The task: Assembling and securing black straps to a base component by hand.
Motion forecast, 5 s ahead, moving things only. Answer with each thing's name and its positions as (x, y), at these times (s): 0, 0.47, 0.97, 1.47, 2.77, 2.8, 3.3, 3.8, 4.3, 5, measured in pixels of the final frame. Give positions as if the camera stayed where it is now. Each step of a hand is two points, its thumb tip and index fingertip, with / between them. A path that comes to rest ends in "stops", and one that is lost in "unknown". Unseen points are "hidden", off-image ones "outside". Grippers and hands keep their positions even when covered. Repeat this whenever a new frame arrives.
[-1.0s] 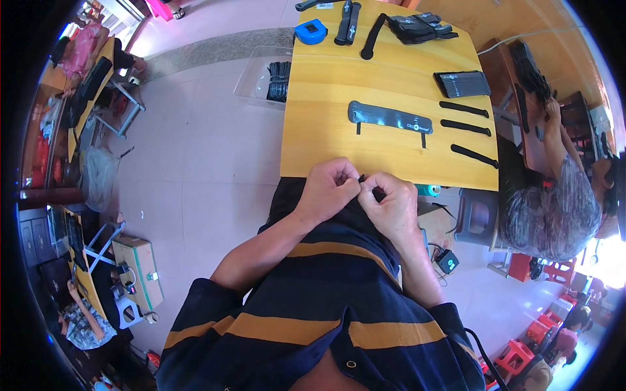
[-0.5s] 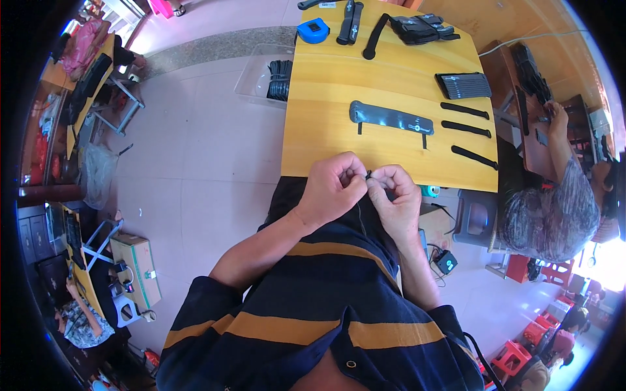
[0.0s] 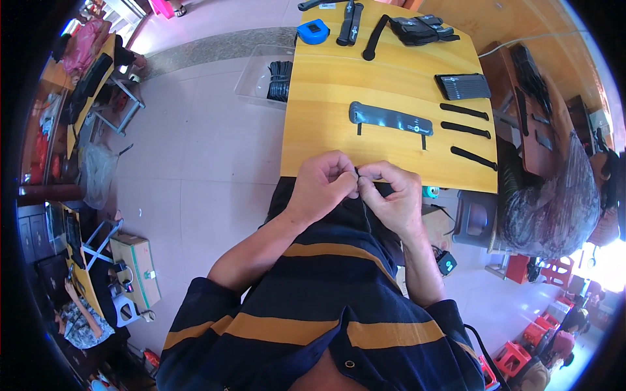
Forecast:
short black strap: (357, 173) (353, 177) (351, 181) (350, 176) (352, 173) (352, 173) (349, 172) (353, 173) (352, 171) (356, 160)
left hand: (351, 175)/(352, 178) (348, 181)/(350, 182) (345, 186)/(347, 185) (344, 182)/(342, 184) (348, 177)/(342, 179) (348, 177)/(342, 179) (345, 176)/(339, 178) (350, 175)/(343, 178) (348, 172)/(347, 166) (350, 164)/(354, 153)
right hand: (365, 180)/(364, 173) (361, 184)/(359, 179) (356, 188)/(357, 185) (355, 181)/(356, 178) (356, 172)/(358, 167) (356, 171)/(358, 167) (354, 170)/(361, 168) (356, 170)/(364, 169) (356, 170)/(366, 172) (359, 168)/(368, 157)

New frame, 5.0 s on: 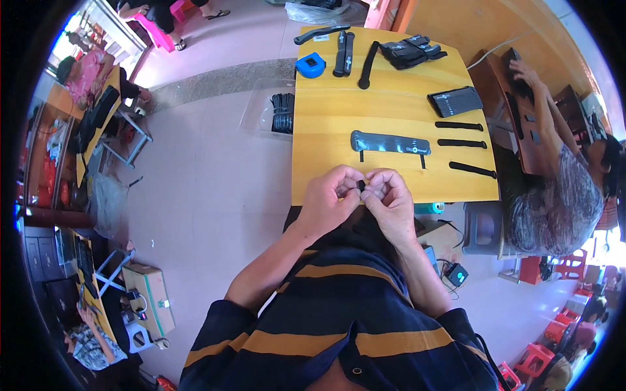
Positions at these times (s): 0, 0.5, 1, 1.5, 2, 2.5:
right hand: (364, 193)/(372, 182) (366, 194)/(366, 183) (362, 197)/(360, 188) stops

